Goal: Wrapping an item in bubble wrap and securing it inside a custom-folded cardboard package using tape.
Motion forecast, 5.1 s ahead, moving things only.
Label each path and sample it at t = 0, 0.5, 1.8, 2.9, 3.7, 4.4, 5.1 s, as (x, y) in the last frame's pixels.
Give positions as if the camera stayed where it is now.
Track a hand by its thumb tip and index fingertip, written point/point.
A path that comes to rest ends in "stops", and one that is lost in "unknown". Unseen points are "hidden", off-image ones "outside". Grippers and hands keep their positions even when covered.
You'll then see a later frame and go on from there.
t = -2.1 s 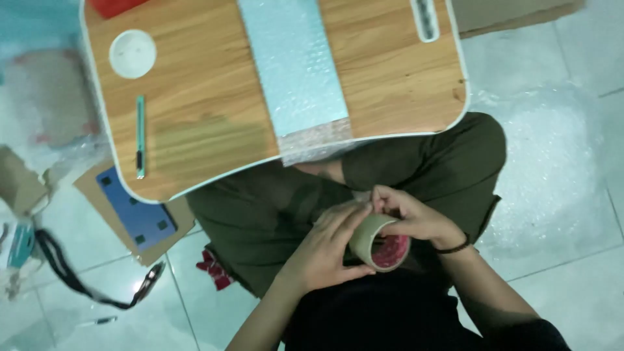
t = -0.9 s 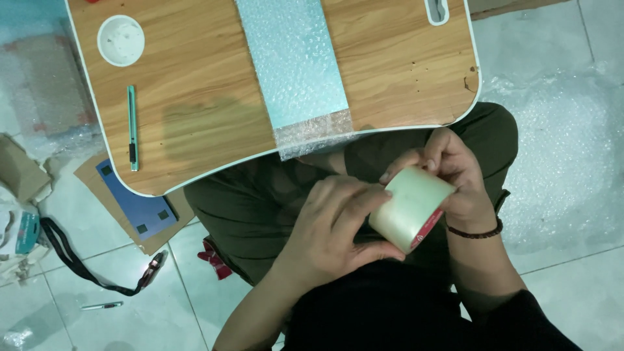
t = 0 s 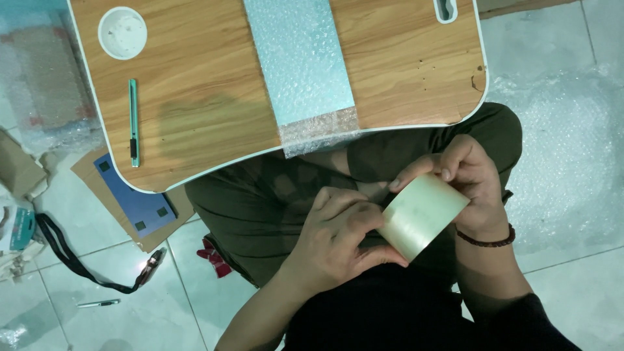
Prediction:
roll of clear packing tape: (422, 216) (419, 214) (414, 212) (411, 211) (413, 208) (406, 211) (406, 208)
left hand: (407, 262)/(385, 222) (402, 258)/(383, 217) (375, 210)/(375, 198) (369, 212)/(369, 203) (369, 216)/(359, 200) (360, 204)/(360, 199) (363, 202)/(360, 199)
right hand: (433, 195)/(453, 175) (427, 193)/(451, 173) (427, 210)/(450, 174) (418, 210)/(443, 176) (421, 204)/(449, 173) (410, 220)/(435, 179) (413, 213)/(436, 173)

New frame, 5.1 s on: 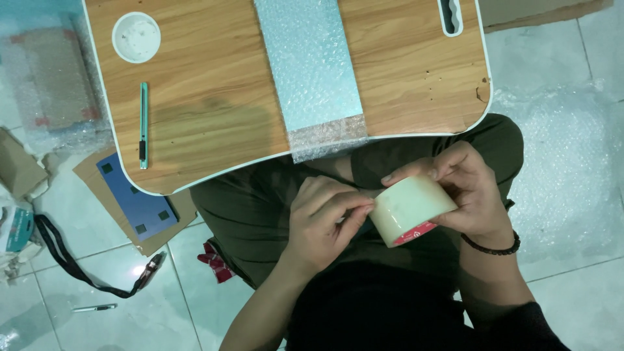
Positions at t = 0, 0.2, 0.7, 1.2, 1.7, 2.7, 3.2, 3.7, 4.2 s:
roll of clear packing tape: (412, 211) (411, 212) (406, 206) (395, 204) (387, 212) (371, 206) (364, 214) (366, 220) (385, 229)
left hand: (371, 204)/(368, 201) (369, 205)/(367, 202) (370, 205)/(368, 202) (365, 200)/(369, 194) (362, 208)/(367, 208) (353, 190)/(352, 191) (359, 194)/(358, 195) (362, 172)/(366, 171) (404, 130)/(402, 135)
right hand: (419, 216)/(442, 176) (418, 213)/(441, 176) (413, 200)/(420, 164) (408, 192)/(407, 163) (397, 191)/(388, 168) (374, 180)/(371, 182) (354, 241)/(360, 235) (348, 233)/(350, 199) (385, 219)/(371, 206)

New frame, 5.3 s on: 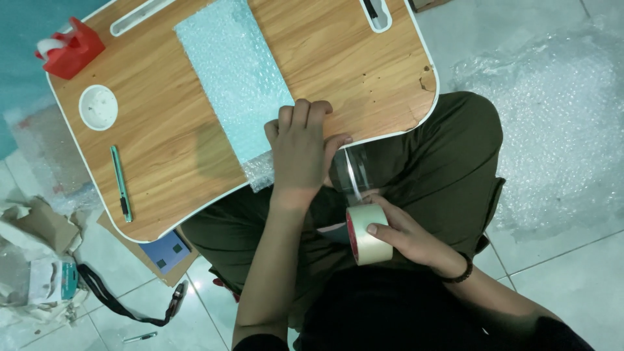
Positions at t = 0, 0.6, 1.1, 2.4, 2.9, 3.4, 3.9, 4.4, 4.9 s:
roll of clear packing tape: (370, 234) (363, 230) (363, 227) (365, 222) (367, 228) stops
teal utility knife: (121, 183) (121, 183) (121, 183) (121, 183) (121, 183) (121, 183) (121, 183) (115, 170) (144, 180)
left hand: (351, 137)/(330, 110) (348, 143)/(327, 112) (369, 135)/(351, 98) (365, 130)/(355, 80) (364, 131)/(355, 79) (363, 127)/(354, 79) (363, 130)/(353, 84) (125, 170)/(90, 170) (152, 196)/(150, 183)
right hand: (369, 226)/(359, 215) (362, 224)/(351, 205) (361, 226)/(353, 201) (364, 228)/(359, 199) (371, 228)/(374, 191) (366, 238)/(382, 193) (365, 240)/(382, 193) (364, 237)/(358, 202) (364, 232)/(359, 203)

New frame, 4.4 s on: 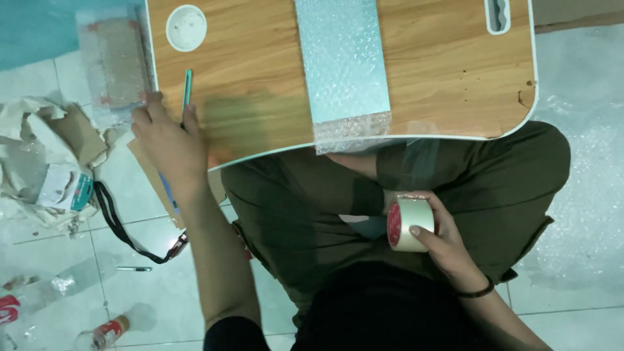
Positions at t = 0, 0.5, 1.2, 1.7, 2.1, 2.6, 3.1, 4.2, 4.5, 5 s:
roll of clear packing tape: (410, 225) (410, 225) (411, 225) (410, 227) (411, 227) (409, 229) (411, 228) (409, 227) (402, 236) (456, 185)
teal utility knife: (186, 102) (221, 115) (370, 190) (386, 196) (389, 199) (397, 198) (397, 198) (386, 195) (354, 196) (314, 200)
cut strip of clear tape: (419, 161) (420, 160) (410, 159) (415, 158) (413, 157) (413, 160) (415, 158) (413, 157) (417, 143) (417, 143)
left hand: (194, 106)/(164, 96) (223, 133)/(224, 121) (363, 198)/(361, 201) (374, 198)/(382, 187) (380, 202)/(394, 190) (382, 203)/(398, 192) (380, 203)/(398, 192) (372, 210)/(383, 183) (337, 210)/(351, 186) (308, 203)/(309, 200)
right hand: (408, 231)/(406, 197) (407, 227)/(406, 198) (411, 227)/(405, 200) (418, 200)/(406, 206) (421, 197)/(409, 208) (420, 199)/(405, 202) (420, 199)/(406, 199) (421, 201)/(401, 200) (412, 212)/(395, 210) (441, 190)/(451, 160)

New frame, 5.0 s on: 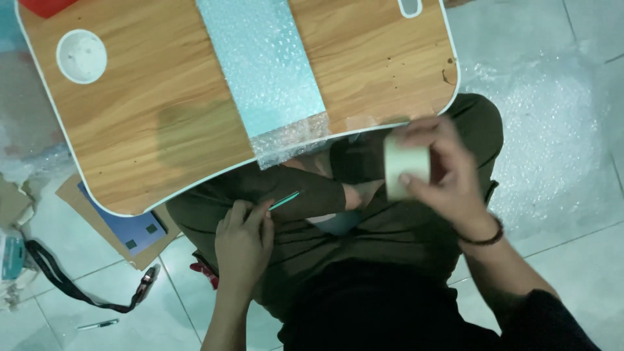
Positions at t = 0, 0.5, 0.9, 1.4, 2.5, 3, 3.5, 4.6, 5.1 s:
roll of clear packing tape: (408, 168) (269, 114) (105, 90) (91, 79) (73, 75) stops
teal utility knife: (276, 206) (184, 200) (100, 194) (81, 178) (110, 162) stops
cut strip of clear tape: (362, 128) (362, 128) (362, 128) (362, 128) (362, 128) (362, 128) (374, 137) (332, 232) (272, 244)
left hand: (268, 212)/(270, 208) (179, 224)/(172, 200) (114, 217)/(96, 204) (102, 193)/(78, 181) (109, 185)/(68, 177) (214, 200)/(206, 191) (212, 199)/(211, 192) (319, 237)/(315, 229) (244, 253)/(246, 247)
right hand: (394, 176)/(398, 145) (252, 134)/(242, 94) (120, 112)/(81, 89) (107, 88)/(67, 81) (455, 73)/(447, 84) (377, 169)/(378, 144) (390, 150)/(382, 146) (351, 235)/(344, 227) (302, 167)/(282, 142)

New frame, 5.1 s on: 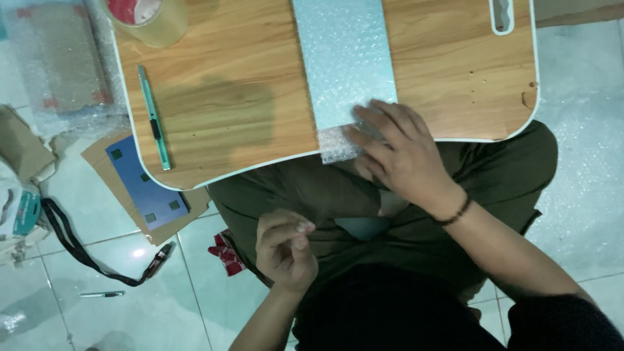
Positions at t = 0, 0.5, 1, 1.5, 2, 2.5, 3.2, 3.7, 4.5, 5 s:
cut strip of clear tape: (327, 228) (328, 225) (382, 225) (359, 182) (365, 175) (365, 171) (364, 174) (363, 172) (379, 189) (366, 170)
left hand: (303, 233)/(302, 227) (298, 226)/(297, 224) (362, 229)/(366, 228) (333, 188)/(338, 181) (336, 180)/(338, 177) (333, 177)/(336, 172) (328, 168)/(334, 174) (328, 164)/(335, 179) (335, 185)/(331, 200) (330, 164)/(332, 181)
right hand: (357, 155)/(347, 126) (374, 149)/(372, 148) (414, 243)/(373, 154) (392, 175)/(391, 168) (397, 164)/(398, 160) (396, 156)/(403, 136) (394, 150)/(400, 149) (392, 147)/(397, 145) (416, 167)/(422, 158) (397, 148)/(402, 143)

